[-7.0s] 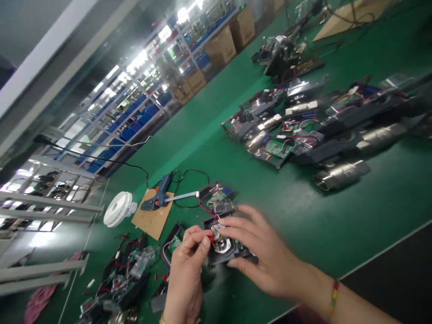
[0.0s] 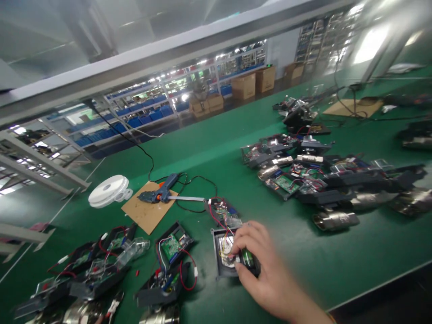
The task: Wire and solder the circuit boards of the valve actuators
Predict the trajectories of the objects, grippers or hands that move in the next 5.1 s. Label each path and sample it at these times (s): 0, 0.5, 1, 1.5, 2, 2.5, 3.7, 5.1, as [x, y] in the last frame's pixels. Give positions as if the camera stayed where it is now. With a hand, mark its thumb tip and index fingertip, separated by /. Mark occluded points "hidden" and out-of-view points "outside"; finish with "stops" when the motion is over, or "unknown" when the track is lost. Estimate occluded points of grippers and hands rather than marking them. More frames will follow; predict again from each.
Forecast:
grey valve actuator with open circuit board lid: [227, 247] [229, 242] [229, 243] [234, 241] [236, 243] [237, 246] [231, 244] [230, 242]
right hand: [241, 260]/[234, 257] [230, 247]/[225, 253] [229, 248]/[226, 252] [239, 257]/[236, 247] [240, 260]/[241, 240] [241, 268]/[250, 221] [230, 251]/[227, 257] [233, 248]/[226, 252]

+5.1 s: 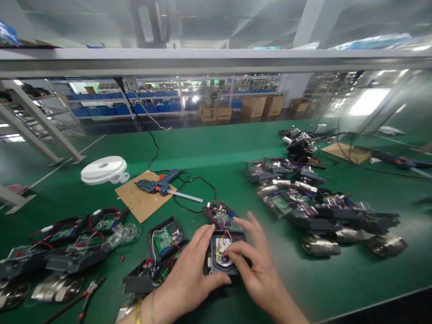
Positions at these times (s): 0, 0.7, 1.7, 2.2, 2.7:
grey valve actuator with open circuit board lid: [222, 247] [223, 245] [300, 233] [290, 230] [274, 225]
left hand: [224, 278]/[214, 227] [222, 273]/[213, 228] [287, 225]/[269, 215] unknown

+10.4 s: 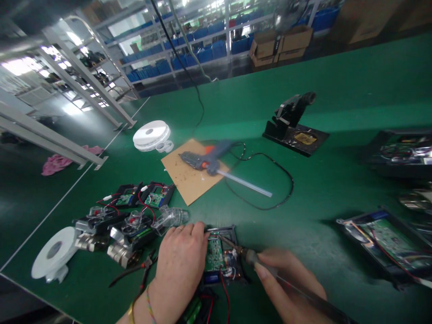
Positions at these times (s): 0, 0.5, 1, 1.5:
left hand: [201, 232]/[202, 233] [201, 234]/[207, 234] [203, 236]/[212, 232] [203, 234]/[213, 231]

